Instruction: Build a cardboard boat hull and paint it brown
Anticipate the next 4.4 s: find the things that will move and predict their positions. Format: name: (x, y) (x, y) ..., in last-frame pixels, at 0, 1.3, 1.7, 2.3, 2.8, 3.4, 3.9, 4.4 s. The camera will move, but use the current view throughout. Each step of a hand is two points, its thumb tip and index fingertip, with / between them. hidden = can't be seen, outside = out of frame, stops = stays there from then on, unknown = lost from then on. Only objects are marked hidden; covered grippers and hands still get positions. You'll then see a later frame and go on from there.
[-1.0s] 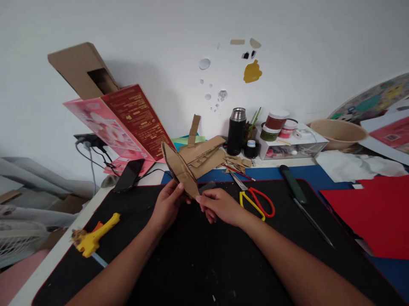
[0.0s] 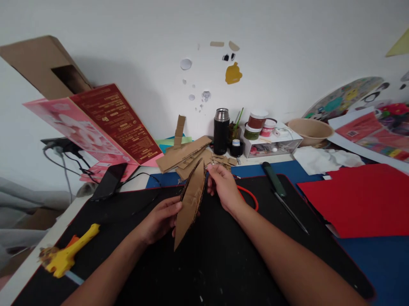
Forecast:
cardboard boat hull: (190, 204) (194, 209) (191, 211) (180, 198) (180, 197) (181, 198) (171, 181) (169, 179)
left hand: (184, 204)/(194, 204) (190, 212)/(198, 213) (183, 209)/(195, 207) (174, 193)/(194, 198) (174, 193)/(187, 200) (175, 193)/(190, 202) (169, 187)/(177, 185) (168, 186)/(174, 182)
right hand: (207, 164)/(209, 174) (207, 166)/(209, 169) (206, 165)/(208, 171) (207, 164)/(210, 181) (205, 165)/(208, 183) (205, 165)/(208, 183) (202, 168)/(198, 175) (200, 170)/(197, 176)

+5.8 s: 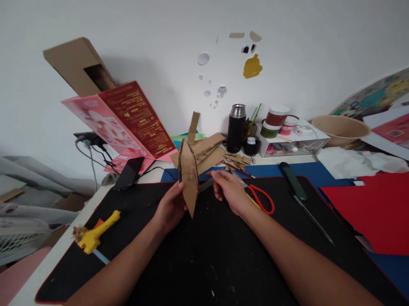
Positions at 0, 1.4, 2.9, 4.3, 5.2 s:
cardboard boat hull: (189, 177) (198, 200) (171, 173) stops
scissors with red and yellow handles: (254, 195) (254, 195) (243, 196) (250, 205) (238, 223)
left hand: (186, 183)/(193, 182) (195, 195)/(205, 204) (178, 176)/(178, 172) (177, 177)/(179, 172) (174, 176)/(179, 173)
right hand: (211, 171)/(208, 177) (224, 160)/(226, 171) (240, 190)/(237, 187) (253, 211)/(250, 207) (241, 218)/(229, 214)

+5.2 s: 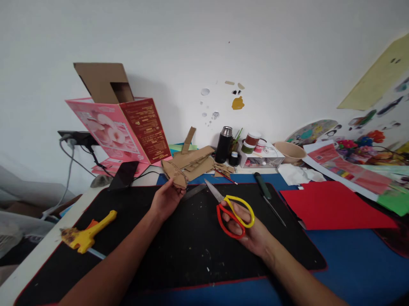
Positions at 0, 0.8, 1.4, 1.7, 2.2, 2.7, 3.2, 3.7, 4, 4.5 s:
cardboard boat hull: (174, 175) (178, 175) (169, 172) (167, 173) (157, 176) (154, 179) (156, 179) (155, 179) (161, 178) (163, 179)
scissors with red and yellow handles: (229, 209) (225, 214) (220, 204) (220, 204) (218, 206) (214, 208) (210, 207) stops
left hand: (176, 178)/(180, 176) (178, 179)/(182, 175) (177, 178)/(175, 175) (179, 179)/(175, 175) (180, 179)/(170, 172) (175, 176)/(168, 171) (178, 177)/(169, 172) (178, 178)/(170, 173) (184, 179)/(175, 174) (188, 182)/(179, 177)
right hand: (231, 204)/(221, 206) (226, 208)/(218, 213) (219, 202)/(213, 203) (223, 196)/(213, 209) (225, 195)/(206, 200) (219, 195)/(202, 201) (207, 199)/(198, 204) (207, 199)/(198, 204) stops

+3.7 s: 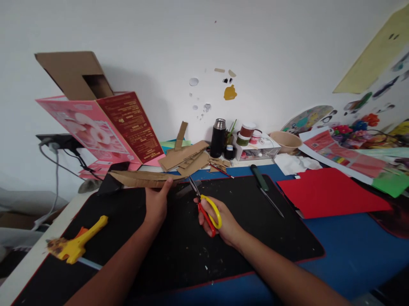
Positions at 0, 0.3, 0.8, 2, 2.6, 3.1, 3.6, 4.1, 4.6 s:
cardboard boat hull: (146, 179) (152, 178) (154, 179) (155, 178) (159, 177) (161, 177) (165, 173) (164, 173) (174, 173)
left hand: (171, 176)/(162, 171) (177, 178)/(167, 173) (181, 180)/(172, 176) (182, 180)/(172, 176) (184, 182)/(175, 176) (185, 181)/(177, 177) (174, 178)/(175, 176) (173, 178)/(172, 174) (181, 183)/(182, 179)
right hand: (201, 197)/(194, 202) (200, 198)/(194, 204) (198, 198)/(193, 202) (197, 200)/(196, 207) (193, 200)/(199, 210) (192, 201)/(197, 210) (201, 203)/(195, 205) (209, 199)/(196, 206) (202, 196)/(201, 204)

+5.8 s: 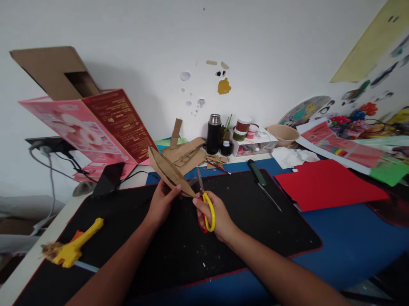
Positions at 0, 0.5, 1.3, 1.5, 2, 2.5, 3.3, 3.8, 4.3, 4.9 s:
cardboard boat hull: (171, 173) (176, 174) (172, 179) (165, 178) (149, 172) (151, 148) (165, 146) stops
scissors with red and yellow handles: (204, 201) (205, 202) (205, 204) (203, 204) (199, 212) (199, 193) stops
left hand: (182, 185)/(177, 180) (187, 188)/(179, 181) (183, 186)/(182, 182) (176, 182)/(174, 180) (163, 174)/(159, 171) (164, 150)/(160, 147) (177, 151)/(175, 146) stops
right hand: (193, 197)/(197, 198) (193, 197)/(197, 198) (191, 199)/(198, 198) (191, 200)/(195, 200) (192, 208)/(185, 206) (191, 184)/(187, 191) (187, 188)/(183, 194) stops

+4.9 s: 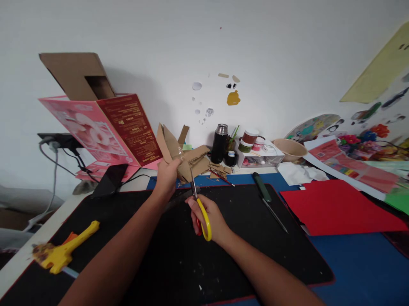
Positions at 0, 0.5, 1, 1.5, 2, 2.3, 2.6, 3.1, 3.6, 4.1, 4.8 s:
cardboard boat hull: (173, 151) (173, 152) (173, 151) (173, 152) (173, 153) (173, 154) (173, 153) (172, 153) (172, 153) (185, 160) (200, 168)
scissors with red and yellow handles: (199, 206) (199, 206) (199, 206) (198, 206) (199, 205) (199, 205) (199, 206) (198, 205) (204, 204) (208, 192) (219, 191)
right hand: (188, 199)/(185, 204) (188, 199)/(186, 204) (188, 199)/(186, 206) (186, 200)/(187, 206) (184, 199)/(188, 205) (187, 203)/(188, 204) (188, 202)/(188, 204) (188, 202)/(188, 205) (193, 195)/(192, 201) (199, 180)/(199, 190) (210, 181)/(211, 185)

